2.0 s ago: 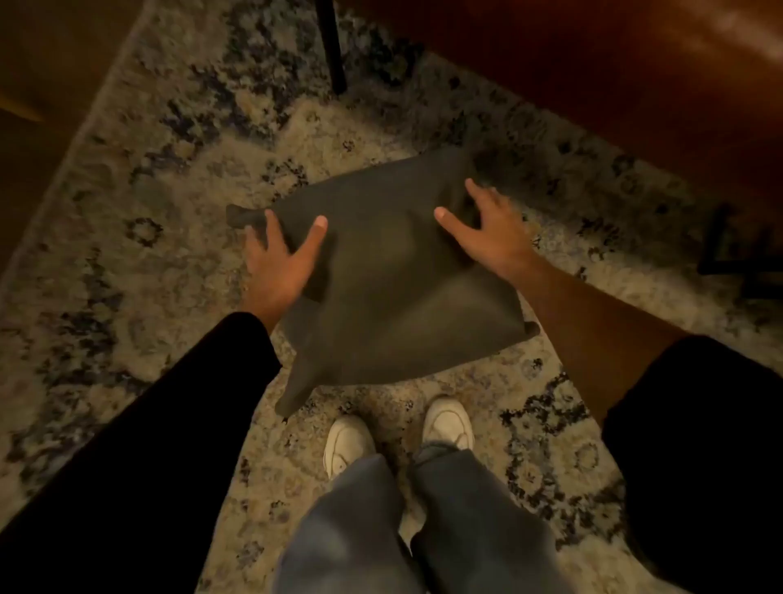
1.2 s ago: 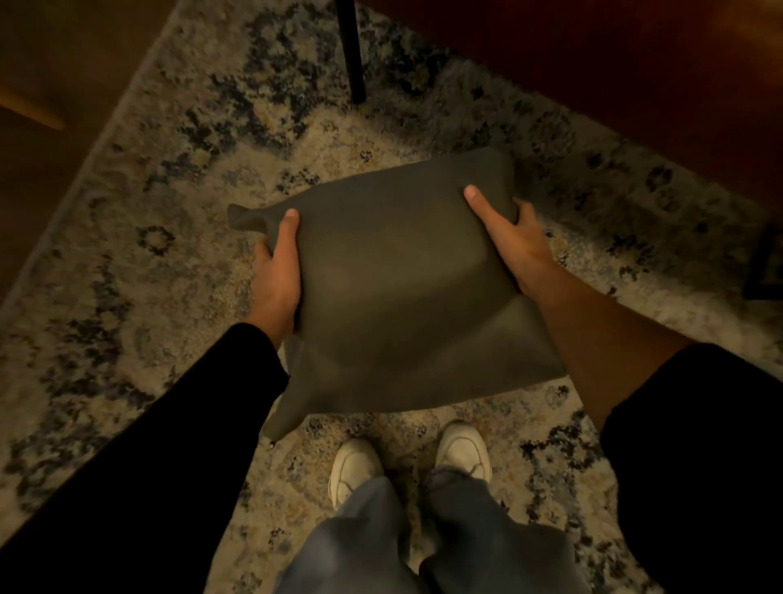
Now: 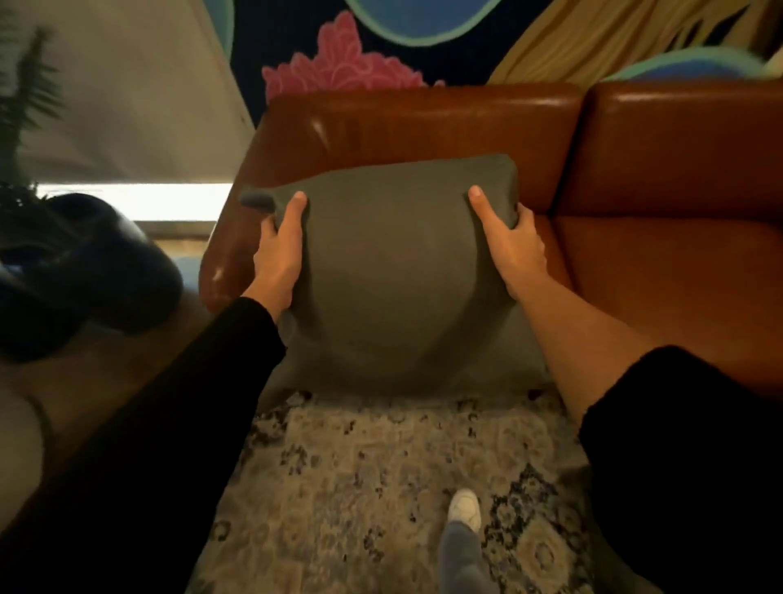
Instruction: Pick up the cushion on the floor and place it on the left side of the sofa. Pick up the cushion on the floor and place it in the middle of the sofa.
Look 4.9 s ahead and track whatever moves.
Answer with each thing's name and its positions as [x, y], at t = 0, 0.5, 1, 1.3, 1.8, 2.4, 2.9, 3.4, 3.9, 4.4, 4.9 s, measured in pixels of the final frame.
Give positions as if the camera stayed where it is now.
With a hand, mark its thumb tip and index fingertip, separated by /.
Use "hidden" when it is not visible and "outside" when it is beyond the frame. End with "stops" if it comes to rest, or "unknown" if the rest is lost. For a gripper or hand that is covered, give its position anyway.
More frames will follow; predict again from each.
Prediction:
gray-green square cushion: [398, 282] [450, 178] [423, 162] [403, 165] [398, 182] [402, 191] stops
left hand: [303, 187]/[284, 205] [388, 94]/[364, 121] [372, 105]/[353, 123] [352, 137]/[340, 143] [354, 171]/[340, 180] [354, 169]/[327, 179] [415, 148]/[393, 132] [506, 178]/[504, 159] [670, 271]/[683, 241] outside outside
right hand: [477, 184]/[514, 199] [522, 96]/[550, 120] [470, 110]/[497, 125] [445, 129]/[471, 130] [434, 154]/[460, 150] [440, 165]/[472, 158] [461, 153]/[487, 140] [543, 184]/[575, 168] [715, 297]/outside outside outside

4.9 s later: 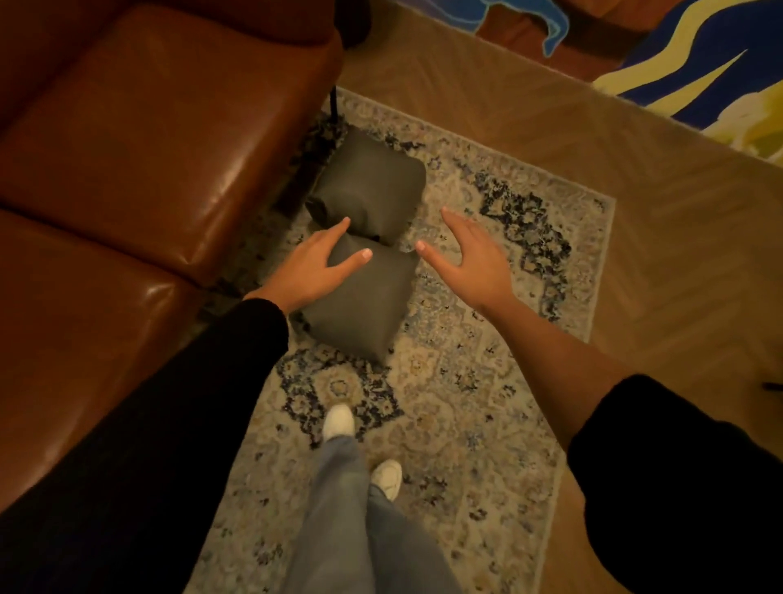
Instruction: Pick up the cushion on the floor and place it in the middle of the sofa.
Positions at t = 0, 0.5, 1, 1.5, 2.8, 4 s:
gray-green square cushion: [358, 298] [358, 298] [358, 298] [358, 298] [298, 237] outside
left hand: [372, 249]/[351, 213] [329, 175]/[304, 161] [315, 186]/[281, 192] [340, 250]/[314, 272] [245, 238]/[211, 280] outside
right hand: [420, 240]/[443, 205] [371, 157]/[384, 131] [340, 166]/[331, 149] [359, 222]/[349, 211] [274, 175]/[278, 144] outside

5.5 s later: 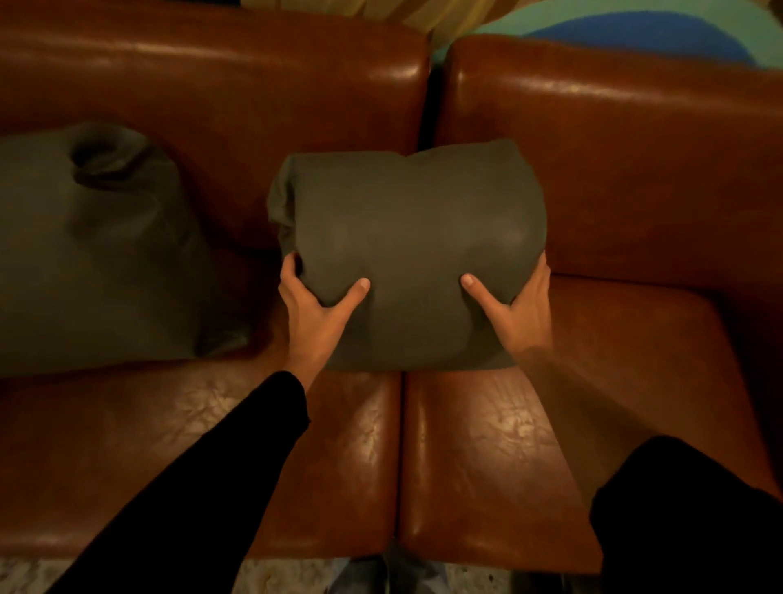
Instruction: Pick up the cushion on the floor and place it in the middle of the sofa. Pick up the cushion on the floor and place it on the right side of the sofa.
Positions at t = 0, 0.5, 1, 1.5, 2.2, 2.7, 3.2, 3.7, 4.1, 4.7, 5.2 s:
gray-green square cushion: [412, 260] [418, 288] [416, 291] [394, 293] stops
left hand: [364, 283]/[291, 252] [381, 295]/[308, 250] [388, 286]/[323, 224] [493, 359]/[485, 275] outside outside outside outside outside outside outside
right hand: [463, 277]/[530, 235] [473, 306]/[538, 275] [482, 307]/[566, 276] [544, 391]/[607, 342] outside outside outside outside outside outside outside

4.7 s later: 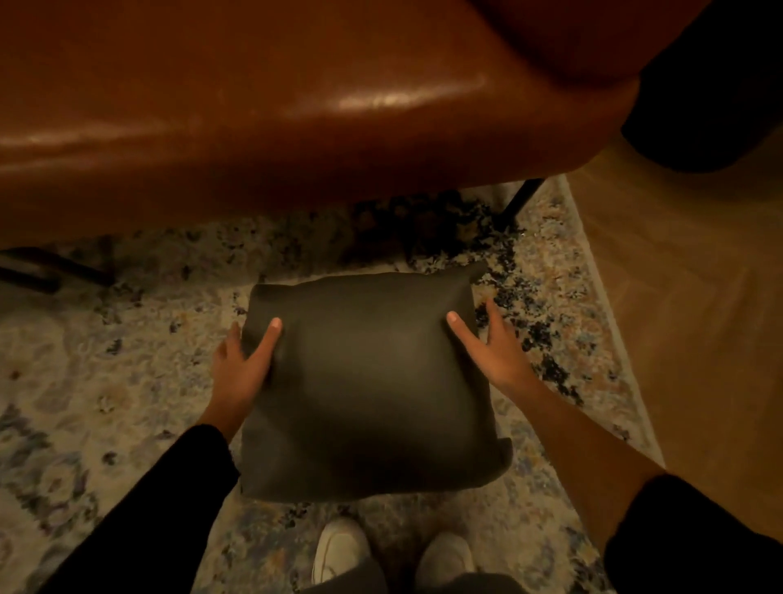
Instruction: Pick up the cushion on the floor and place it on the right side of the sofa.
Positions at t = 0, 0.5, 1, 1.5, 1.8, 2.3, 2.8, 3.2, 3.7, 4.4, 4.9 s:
gray-green square cushion: [371, 386] [374, 382] [368, 355] hidden hidden hidden hidden outside outside outside outside
left hand: [281, 316]/[241, 319] [270, 306]/[252, 328] [138, 221]/[128, 258] unknown
right hand: [448, 313]/[486, 294] [431, 298]/[465, 292] [480, 191]/[535, 204] unknown

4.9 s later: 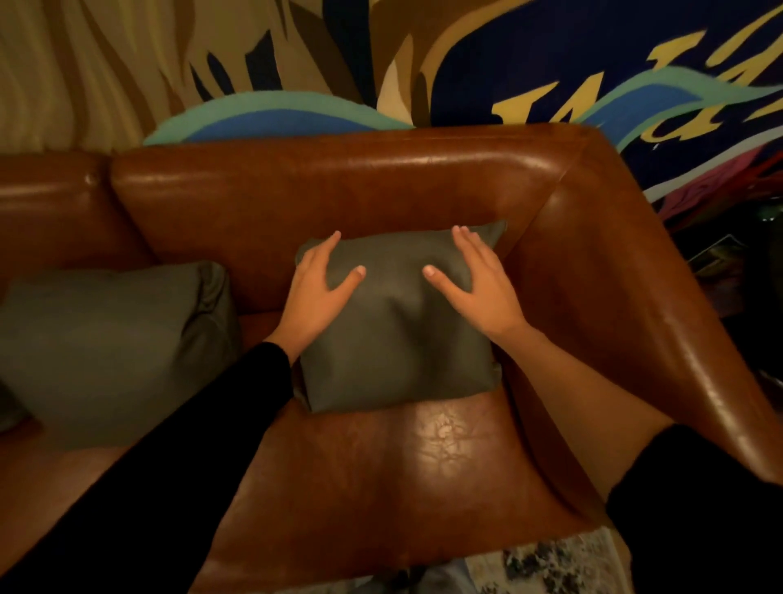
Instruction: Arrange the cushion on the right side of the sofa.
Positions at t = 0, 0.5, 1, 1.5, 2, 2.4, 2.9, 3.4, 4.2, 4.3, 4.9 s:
gray-green square cushion: [399, 318] [399, 318] [399, 318] [392, 306] [381, 306] [377, 301] [379, 305] [384, 307] [410, 296] stops
left hand: [361, 265]/[336, 228] [293, 260]/[270, 235] [304, 273]/[309, 271] [312, 285]/[310, 278] [289, 262]/[301, 260] [265, 245]/[272, 245] [279, 240]/[277, 243] [387, 257]/[387, 232] [508, 291]/[489, 233] [507, 287]/[485, 235] [488, 268]/[476, 236]
right hand: [428, 266]/[456, 222] [322, 268]/[329, 222] [286, 291]/[290, 241] [290, 287]/[296, 248] [290, 287]/[301, 240] [290, 287]/[305, 236] [294, 287]/[316, 233] [392, 261]/[409, 244] [505, 223]/[488, 241] [503, 218]/[487, 234] [502, 218]/[501, 227]

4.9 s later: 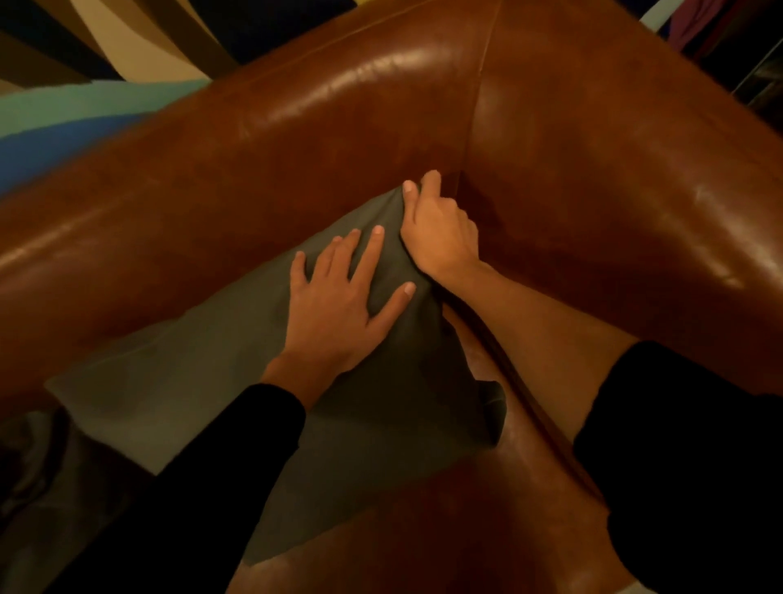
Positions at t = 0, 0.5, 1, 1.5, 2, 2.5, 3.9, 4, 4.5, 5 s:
gray-green square cushion: [300, 386] [284, 385] [284, 385] [293, 368] [309, 368] [288, 372] [313, 369] [314, 365] [308, 358] [310, 359]
left hand: [404, 283]/[375, 226] [408, 293]/[411, 251] [482, 384]/[475, 350] [478, 377]/[459, 319] [455, 345]/[423, 336] [440, 339]/[412, 331] [510, 396]/[494, 397] [506, 392]/[491, 394] [507, 401]/[479, 370] [516, 394]/[478, 380]
right hand: [408, 178]/[419, 189] [474, 285]/[468, 300] [480, 368]/[477, 353] [488, 378]/[475, 376] [503, 397]/[503, 401] [506, 395]/[516, 391] [489, 413]/[490, 417] [493, 411]/[493, 417] [503, 423]/[494, 415] [523, 408]/[505, 400]

